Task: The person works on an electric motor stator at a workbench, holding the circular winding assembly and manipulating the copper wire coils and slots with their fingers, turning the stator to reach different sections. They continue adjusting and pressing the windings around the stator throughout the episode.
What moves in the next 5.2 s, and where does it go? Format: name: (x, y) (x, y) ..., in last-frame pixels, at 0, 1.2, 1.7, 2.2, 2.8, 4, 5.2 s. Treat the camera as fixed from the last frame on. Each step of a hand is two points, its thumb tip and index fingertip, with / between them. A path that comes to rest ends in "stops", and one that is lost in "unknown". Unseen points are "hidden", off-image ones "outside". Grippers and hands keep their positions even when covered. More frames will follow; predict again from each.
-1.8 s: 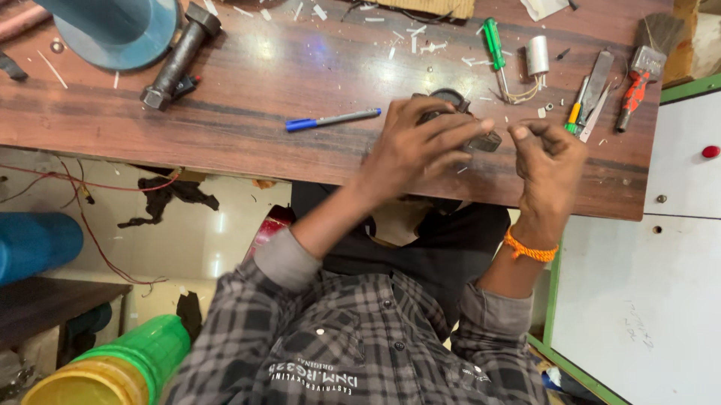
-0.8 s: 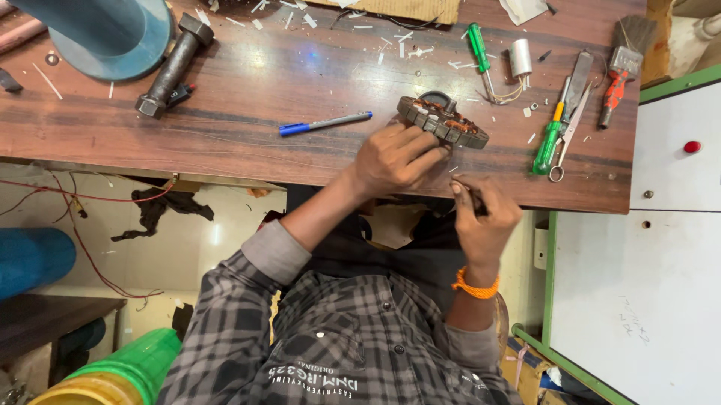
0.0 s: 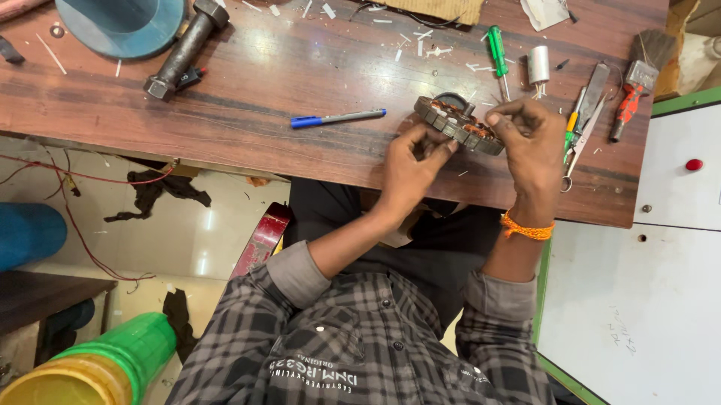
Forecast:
left hand: (454, 144)/(450, 142) (452, 161)/(442, 160) (454, 146)/(444, 151) (462, 162)/(487, 132) (445, 154)/(466, 143) (445, 155)/(436, 154) (444, 172)/(464, 162)
right hand: (490, 117)/(493, 113) (479, 187)/(487, 183) (488, 111)/(490, 110) (505, 160)/(509, 160) (471, 172)/(476, 166) (473, 166)/(477, 161) (454, 168)/(462, 170)

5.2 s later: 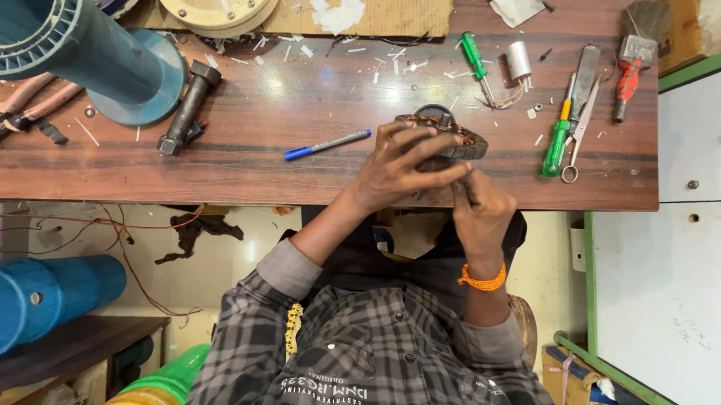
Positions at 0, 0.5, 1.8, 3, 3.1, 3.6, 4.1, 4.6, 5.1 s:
left hand: (441, 179)/(457, 166) (441, 169)/(435, 160) (456, 171)/(451, 146) (453, 170)/(446, 163) (452, 166)/(446, 162) (446, 155)/(442, 162) (453, 160)/(481, 136) (450, 153)/(478, 129) (440, 143)/(471, 127)
right hand: (451, 173)/(459, 174) (483, 183)/(491, 178) (491, 123)/(495, 122) (477, 184)/(484, 182) (470, 160)/(477, 162) (473, 114)/(477, 110) (502, 165)/(503, 162) (473, 164)/(477, 161) (449, 172)/(446, 167)

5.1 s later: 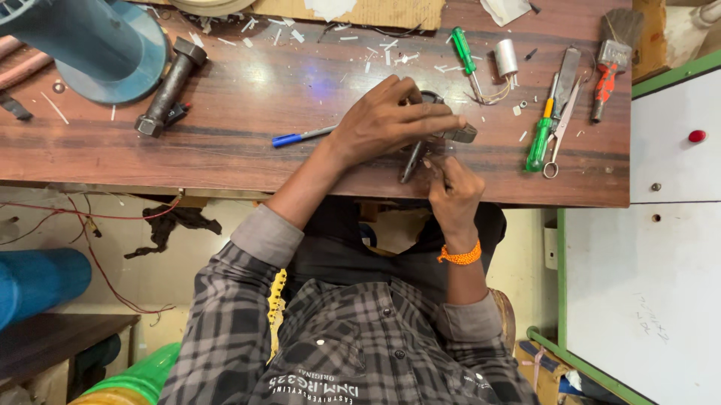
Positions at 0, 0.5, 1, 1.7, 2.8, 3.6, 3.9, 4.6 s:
left hand: (428, 135)/(460, 119) (427, 152)/(430, 146) (431, 147)/(419, 144) (432, 146)/(423, 141) (426, 170)/(438, 154) (424, 155)/(419, 148) (429, 143)/(423, 141) (429, 146)/(430, 145)
right hand: (436, 165)/(434, 160) (447, 196)/(450, 186) (462, 136)/(466, 132) (465, 104)/(469, 103) (441, 172)/(446, 169) (458, 148)/(461, 143) (454, 112)/(457, 107) (454, 105)/(457, 103)

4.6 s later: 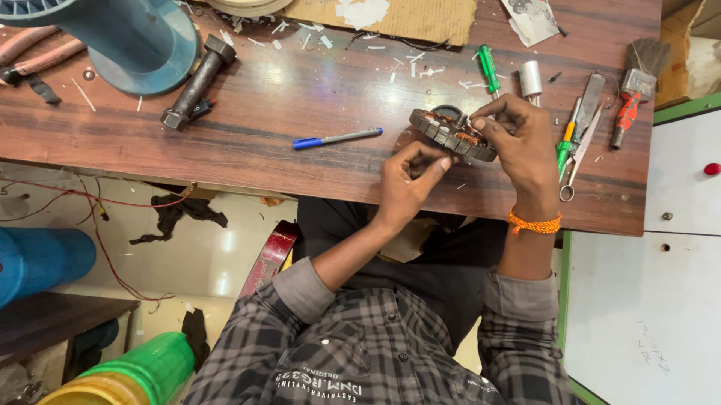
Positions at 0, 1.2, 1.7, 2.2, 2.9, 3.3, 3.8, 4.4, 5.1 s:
left hand: (447, 160)/(447, 159) (439, 184)/(458, 169) (443, 164)/(442, 157) (455, 171)/(452, 157) (461, 179)/(507, 164) (535, 270)/(668, 371) (423, 186)/(462, 167) (437, 173)/(454, 156) (442, 165)/(437, 160)
right hand: (475, 122)/(477, 119) (445, 194)/(452, 193) (470, 141)/(479, 136) (487, 130)/(491, 127) (456, 177)/(464, 179) (448, 181)/(453, 180) (448, 191)/(450, 186) (443, 202)/(448, 196) (472, 137)/(479, 132)

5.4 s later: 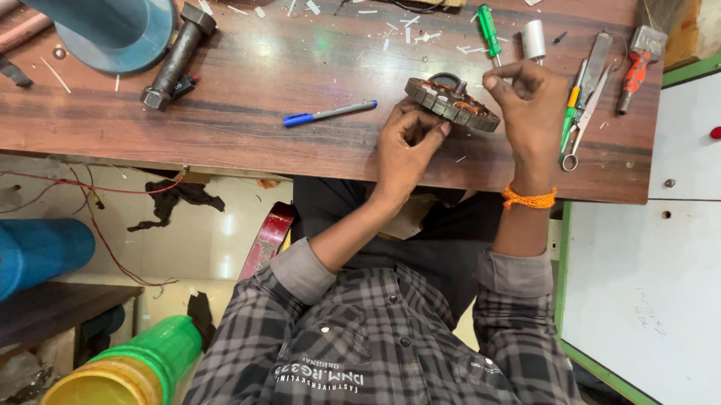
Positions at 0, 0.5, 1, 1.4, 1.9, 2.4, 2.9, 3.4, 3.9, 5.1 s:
left hand: (447, 126)/(441, 126) (454, 134)/(486, 98) (445, 147)/(460, 133) (447, 134)/(437, 131) (456, 132)/(457, 117) (451, 141)/(476, 112) (444, 135)/(436, 131) (444, 129)/(434, 130) (441, 127)/(479, 91) (428, 129)/(458, 118)
right hand: (485, 83)/(489, 80) (485, 143)/(488, 140) (449, 158)/(457, 156) (468, 127)/(478, 128) (491, 91)/(494, 91) (461, 147)/(473, 145) (465, 160)/(475, 155) (483, 93)/(487, 90) (480, 136)/(486, 132) (429, 148)/(432, 144)

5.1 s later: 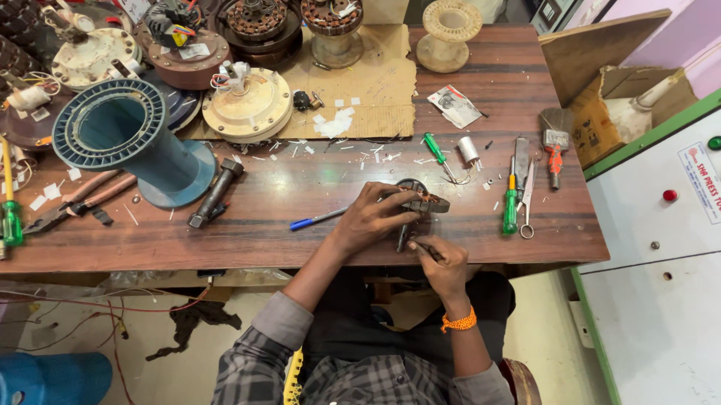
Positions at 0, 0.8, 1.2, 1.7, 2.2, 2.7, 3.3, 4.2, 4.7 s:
left hand: (404, 222)/(424, 212) (408, 227)/(411, 218) (411, 228)/(414, 219) (412, 229)/(412, 222) (410, 228)/(410, 222) (411, 227)/(417, 218) (416, 226)/(418, 220) (414, 218)/(415, 210) (413, 213)/(413, 204)
right hand: (411, 239)/(413, 235) (409, 243)/(413, 238) (411, 244)/(415, 238) (413, 247)/(415, 243) (415, 248)/(417, 243) (417, 246)/(418, 241) (425, 245)/(429, 241) (416, 235)/(415, 233) (414, 235)/(413, 230)

